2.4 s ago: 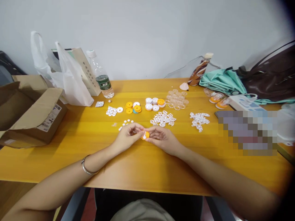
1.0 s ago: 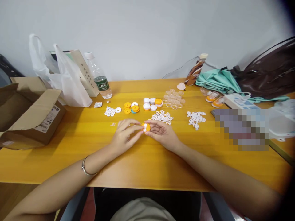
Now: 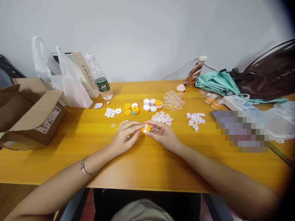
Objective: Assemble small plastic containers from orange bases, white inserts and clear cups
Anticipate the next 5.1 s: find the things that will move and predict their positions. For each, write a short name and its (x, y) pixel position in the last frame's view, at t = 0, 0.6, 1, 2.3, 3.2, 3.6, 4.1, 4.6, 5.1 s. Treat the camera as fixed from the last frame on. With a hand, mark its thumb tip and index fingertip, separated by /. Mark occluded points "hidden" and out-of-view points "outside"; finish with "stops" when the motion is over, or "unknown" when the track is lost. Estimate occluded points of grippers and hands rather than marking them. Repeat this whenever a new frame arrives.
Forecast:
orange round base: (146, 128) (145, 132) (142, 139) (146, 128) (151, 122) (147, 125) (147, 127) (145, 130) (146, 130)
white round insert: (147, 107) (147, 107) (147, 107) (147, 107) (140, 107) (133, 121) (135, 123) (138, 126) (141, 130)
left hand: (138, 132)/(146, 126) (140, 132)/(144, 130) (140, 137)/(142, 137) (137, 119)/(137, 118) (137, 107)/(138, 106) (129, 119)/(135, 120) (131, 121)/(137, 118) (137, 128)/(138, 119) (142, 135)/(143, 125)
right hand: (146, 134)/(144, 123) (145, 137)/(140, 126) (144, 142)/(137, 134) (146, 134)/(145, 124) (151, 127)/(151, 118) (148, 131)/(148, 121) (147, 133)/(146, 123) (145, 135)/(145, 125) (145, 137)/(143, 127)

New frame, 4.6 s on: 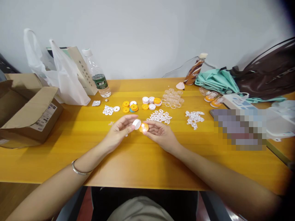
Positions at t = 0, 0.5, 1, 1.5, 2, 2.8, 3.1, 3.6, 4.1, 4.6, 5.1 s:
orange round base: (143, 128) (144, 129) (144, 130) (142, 133) (142, 133) (142, 134) (142, 135) hidden hidden hidden hidden
white round insert: (136, 124) (140, 128) (140, 129) (140, 131) (139, 131) (140, 133) (140, 133) (139, 136) (139, 136) (139, 135) (141, 138)
left hand: (135, 126)/(137, 117) (140, 133)/(141, 123) (140, 134)/(143, 124) (138, 135)/(143, 128) (138, 135)/(142, 127) (139, 136)/(143, 129) (139, 138)/(143, 129) (136, 139)/(145, 132) (136, 139)/(146, 132) (138, 141)/(144, 131) (142, 144)/(145, 136)
right hand: (144, 134)/(143, 123) (143, 136)/(142, 125) (143, 136)/(144, 126) (144, 137)/(144, 129) (143, 139)/(143, 129) (141, 140)/(142, 131) (141, 140)/(143, 131) (142, 142)/(141, 132) (143, 142)/(140, 133) (143, 139)/(142, 128) (144, 140)/(146, 132)

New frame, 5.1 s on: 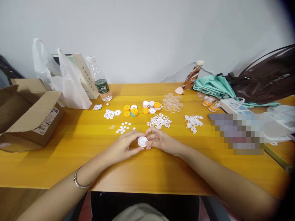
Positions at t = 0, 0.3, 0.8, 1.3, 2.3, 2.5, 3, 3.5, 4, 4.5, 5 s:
white round insert: (142, 142) (142, 144) (144, 146) (145, 149) stops
small white patterned cutout: hidden hidden hidden (183, 115) (142, 131) (142, 132) (142, 133) (144, 136) (146, 139) stops
small white patterned cutout: hidden hidden hidden hidden hidden (156, 131) (156, 128) (148, 134) (148, 138) stops
left hand: (143, 148)/(146, 139) (143, 149)/(147, 142) (142, 152)/(150, 142) (145, 155)/(152, 144) (137, 136)/(139, 135) (138, 136)/(139, 134) (139, 137)/(141, 131) (141, 139)/(144, 133) (141, 143)/(143, 143) (141, 144)/(144, 145) (141, 145)/(145, 142)
right hand: (146, 144)/(147, 136) (147, 140)/(149, 137) (186, 116)/(188, 114) (184, 117)/(182, 114) (160, 132)/(156, 131) (159, 132)/(156, 134) (155, 129)/(155, 130) (151, 135)/(148, 130) (149, 140)/(146, 135) (149, 142)/(146, 137) (148, 143)/(146, 138)

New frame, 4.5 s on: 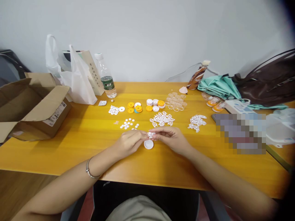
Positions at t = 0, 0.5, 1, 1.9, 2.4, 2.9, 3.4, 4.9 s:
small white patterned cutout: hidden hidden hidden (171, 121) (170, 121) (167, 121) (156, 133) (152, 137)
left hand: (145, 139)/(148, 139) (145, 140)/(149, 137) (147, 135)/(146, 134) (144, 133)/(144, 134) (145, 135)/(145, 135) (146, 137)/(146, 136) (147, 141)/(148, 139) (146, 142)/(149, 140)
right hand: (153, 137)/(150, 132) (152, 138)/(150, 133) (154, 137)/(153, 137) (169, 123)/(174, 120) (170, 123)/(170, 122) (167, 122)/(166, 122) (157, 135)/(157, 128) (156, 141)/(153, 137)

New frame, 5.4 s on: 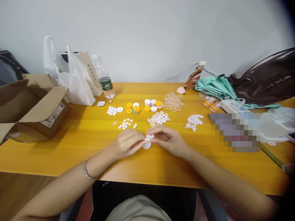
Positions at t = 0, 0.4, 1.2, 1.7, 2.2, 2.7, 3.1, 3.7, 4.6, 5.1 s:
white round insert: (147, 145) (147, 145) (147, 145) (147, 145) (147, 145) (147, 145) (147, 143) (150, 136) (148, 135) (147, 135)
small white patterned cutout: (148, 138) (149, 139) (150, 133) (149, 135) (147, 132) (146, 132) (144, 130) (146, 131) stops
small white patterned cutout: (149, 138) (150, 138) (151, 132) (149, 135) (147, 132) (146, 132) (144, 130) (146, 131) stops
small white patterned cutout: (151, 136) (151, 137) (151, 131) (150, 134) (148, 131) (146, 131) (145, 130) (146, 131) stops
left hand: (143, 142)/(146, 140) (143, 142)/(147, 139) (146, 140)/(146, 136) (148, 138)/(149, 135) (148, 133)/(145, 130) (147, 133)/(146, 131) (143, 129)/(143, 127) (145, 133)/(145, 131) (145, 134)/(145, 132) (145, 135)/(144, 134)
right hand: (152, 141)/(149, 136) (152, 142)/(148, 137) (151, 136)/(152, 125) (150, 138)/(153, 128) (149, 135)/(148, 138) (148, 138)/(149, 137) (146, 150)/(147, 143) (147, 143)/(147, 134) (146, 142)/(143, 133) (146, 143)/(142, 132)

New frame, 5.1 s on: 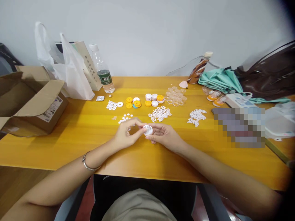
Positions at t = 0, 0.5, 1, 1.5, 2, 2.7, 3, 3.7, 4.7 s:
white round insert: (148, 130) (150, 128) (160, 127) (160, 123) (153, 124) (153, 126) (152, 127) (151, 128) (152, 130)
small white patterned cutout: (147, 128) (150, 126) (160, 125) (160, 121) hidden hidden hidden hidden hidden
small white patterned cutout: (147, 128) (150, 126) (160, 125) (161, 121) hidden hidden hidden hidden hidden
small white patterned cutout: (147, 128) (150, 126) (161, 124) (161, 121) hidden hidden hidden hidden hidden
clear plastic cup: hidden hidden (171, 89) (168, 90) (148, 115) (151, 121) (151, 123) (149, 124) (151, 126)
left hand: (146, 129)/(145, 129) (145, 125)/(146, 119) (171, 93)/(170, 89) (169, 87)/(167, 84) (151, 117)/(151, 110) (151, 123)/(153, 117) (149, 122)/(155, 117) (150, 124)/(151, 112) (147, 125)/(156, 121)
right hand: (146, 138)/(143, 127) (149, 134)/(146, 126) (158, 135)/(153, 123) (158, 133)/(154, 120) (151, 131)/(149, 123) (150, 132)/(149, 126) (149, 132)/(149, 128) (149, 134)/(148, 128) (149, 135)/(149, 133)

